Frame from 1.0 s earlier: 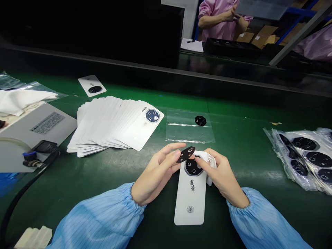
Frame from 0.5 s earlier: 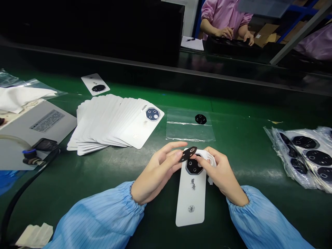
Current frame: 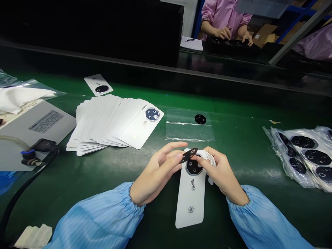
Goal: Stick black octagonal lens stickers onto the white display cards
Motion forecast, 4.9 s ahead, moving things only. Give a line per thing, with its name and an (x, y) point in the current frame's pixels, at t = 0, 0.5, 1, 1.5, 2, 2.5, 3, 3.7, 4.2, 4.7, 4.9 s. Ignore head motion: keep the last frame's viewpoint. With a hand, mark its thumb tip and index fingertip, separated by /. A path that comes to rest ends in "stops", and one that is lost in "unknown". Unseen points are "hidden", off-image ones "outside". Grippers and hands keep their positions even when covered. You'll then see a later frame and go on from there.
white phone-back display card: (191, 189) (192, 185) (196, 192) (197, 190) (197, 189) (196, 189) (195, 188) (191, 181) (192, 181) (192, 180) (190, 184)
black octagonal lens sticker: (188, 155) (180, 148) (179, 147) (177, 149) (177, 149) (177, 149) (177, 147) (177, 144) (177, 145) (179, 146) (191, 159)
small white wiping cloth: (210, 163) (214, 170) (219, 180) (221, 181) (220, 181) (220, 182) (218, 180) (215, 172) (216, 171) (216, 172) (216, 174)
left hand: (182, 150)/(189, 144) (172, 142)/(187, 142) (171, 139)/(188, 141) (164, 141)/(183, 138) (164, 140)/(184, 138) (165, 139)/(185, 138) (167, 139)/(185, 140) (169, 139)/(183, 139) (169, 139)/(183, 139) (172, 143)/(181, 138) (191, 170)/(184, 141)
right hand: (195, 156)/(202, 162) (203, 157)/(205, 166) (212, 160)/(213, 177) (214, 159)/(217, 177) (212, 158)/(218, 174) (212, 157)/(216, 171) (210, 156)/(213, 167) (204, 158)/(209, 172) (203, 156)/(206, 168) (204, 155)/(208, 169) (205, 156)/(208, 171)

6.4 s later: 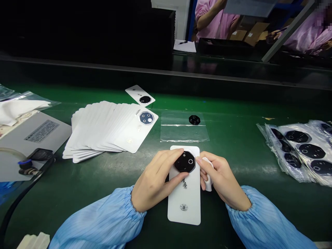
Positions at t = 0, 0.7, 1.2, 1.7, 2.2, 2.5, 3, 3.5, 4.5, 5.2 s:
small white wiping cloth: (208, 174) (208, 173) (207, 172) (208, 172) (205, 167) stops
right hand: (196, 159)/(202, 171) (196, 158)/(203, 171) (196, 159)/(201, 171) (195, 158)/(199, 170) (190, 159)/(189, 162) (190, 160)/(188, 162) (191, 160)/(190, 164) (193, 160)/(192, 167) (194, 158)/(196, 171) (192, 161)/(189, 165)

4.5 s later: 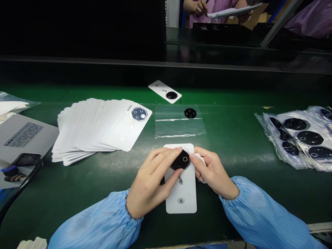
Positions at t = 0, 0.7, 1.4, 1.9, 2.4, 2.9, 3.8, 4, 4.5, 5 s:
white phone-back display card: (181, 180) (182, 181) (183, 183) (184, 182) (184, 179) (180, 188) (177, 180) (173, 184) (173, 190) (175, 191)
black octagonal lens sticker: (181, 160) (182, 162) (182, 162) (182, 162) (185, 158) (184, 169) (181, 154) (178, 159) (180, 162) (181, 165)
small white wiping cloth: (200, 161) (200, 160) (200, 162) (200, 161) (206, 163) (203, 167) (200, 170) (197, 175) (196, 177) (197, 178)
left hand: (178, 169)/(183, 151) (178, 170)/(184, 151) (179, 170)/(185, 151) (180, 171)/(186, 152) (176, 165)/(174, 145) (178, 165)/(174, 173) (172, 159)/(169, 170) (179, 162)/(171, 165) (166, 156)/(160, 177) (163, 158)/(154, 180)
right hand: (189, 153)/(193, 166) (187, 156)/(185, 161) (185, 157)/(181, 157) (185, 157)/(183, 159) (190, 155)/(185, 155) (185, 160)/(187, 167) (182, 167)/(180, 170) (181, 172)/(180, 179) (180, 176)/(178, 181) (181, 177)/(179, 184)

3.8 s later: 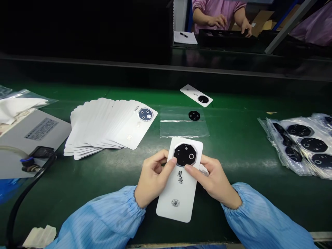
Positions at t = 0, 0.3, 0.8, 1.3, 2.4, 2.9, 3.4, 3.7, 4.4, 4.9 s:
white phone-back display card: (180, 179) (176, 183) (177, 188) (178, 189) hidden hidden (168, 89) stops
black octagonal lens sticker: (185, 155) (181, 159) (183, 162) (184, 165) hidden hidden (170, 82) stops
small white wiping cloth: (204, 169) (200, 174) (200, 176) (201, 177) (209, 164) (203, 152) (207, 157) (208, 183) outside outside
left hand: (177, 158)/(174, 168) (183, 162)/(175, 164) (171, 155)/(165, 174) (169, 156)/(160, 177) unknown
right hand: (186, 166)/(184, 169) (185, 171)/(184, 177) (185, 174)/(182, 179) (186, 175)/(183, 182) (199, 138)/(199, 145) (193, 148)/(193, 151) (211, 133)/(195, 137) (205, 157)/(192, 144) (143, 238)/(152, 215) outside

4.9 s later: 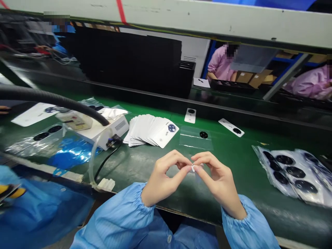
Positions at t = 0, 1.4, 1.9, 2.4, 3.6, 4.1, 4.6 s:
small white wiping cloth: (193, 168) hidden hidden hidden (233, 181) (212, 175) (205, 171)
white phone-back display card: (166, 134) hidden hidden hidden hidden (189, 183) (193, 191)
right hand: (196, 168)/(195, 166) (54, 98)/(62, 101) (54, 100)/(62, 102) (57, 99)/(61, 100) (238, 174)/(227, 165) (202, 185)/(206, 165) (199, 182)/(200, 163)

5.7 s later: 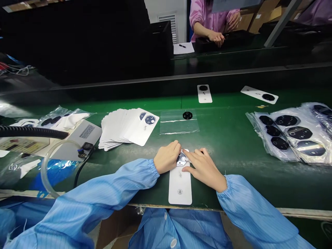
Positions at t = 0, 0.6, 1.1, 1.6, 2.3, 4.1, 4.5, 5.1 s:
small white wiping cloth: hidden hidden (192, 159) (195, 157) (193, 157) (162, 149) hidden (153, 161)
white phone-back display card: (180, 178) (180, 179) (182, 175) (185, 173) (178, 178) outside (118, 196) (125, 180)
blue translucent protective film: (182, 158) (179, 164) (126, 219) (117, 211) hidden hidden hidden hidden
left hand: (181, 153)/(179, 154) (172, 169)/(175, 172) (122, 217)/(123, 218) (119, 200)/(118, 198) (177, 173)/(172, 155) outside unknown
right hand: (182, 169)/(183, 151) (183, 167)/(182, 152) (183, 166)/(184, 150) (185, 164)/(187, 147) (187, 167)/(188, 152) (157, 143)/(161, 137) unknown

